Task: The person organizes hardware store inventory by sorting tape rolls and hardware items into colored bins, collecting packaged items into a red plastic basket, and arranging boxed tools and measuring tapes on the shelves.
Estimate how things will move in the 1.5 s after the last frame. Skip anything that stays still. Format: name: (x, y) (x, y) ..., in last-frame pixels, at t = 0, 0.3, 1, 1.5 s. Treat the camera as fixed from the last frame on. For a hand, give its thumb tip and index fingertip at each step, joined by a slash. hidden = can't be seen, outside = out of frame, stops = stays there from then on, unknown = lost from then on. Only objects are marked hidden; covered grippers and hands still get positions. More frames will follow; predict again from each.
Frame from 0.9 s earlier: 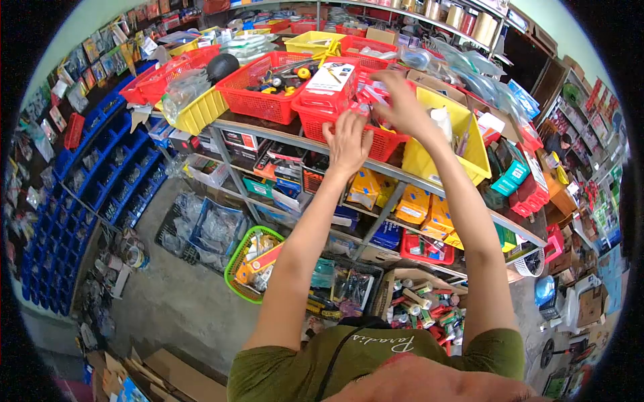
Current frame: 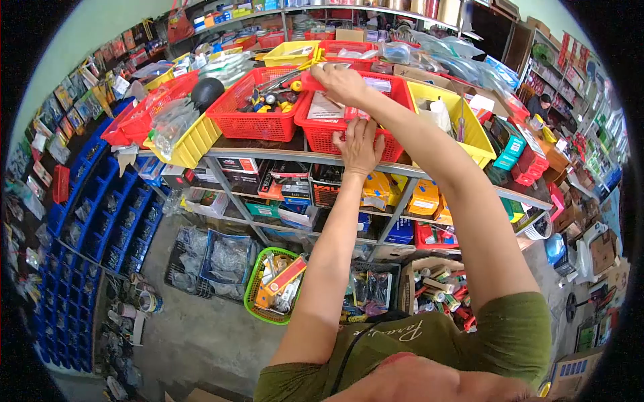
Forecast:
red box with white label: (318, 80) (421, 50) (520, 190) (512, 179)
red box with white label: (326, 108) (326, 108) (337, 97) (343, 93)
left hand: (382, 137)/(373, 122) (380, 135)/(371, 123) (347, 123)/(314, 93) (347, 110)/(322, 85)
right hand: (326, 82)/(314, 69) (426, 76)/(427, 44) (513, 222)/(524, 201) (503, 205)/(506, 189)

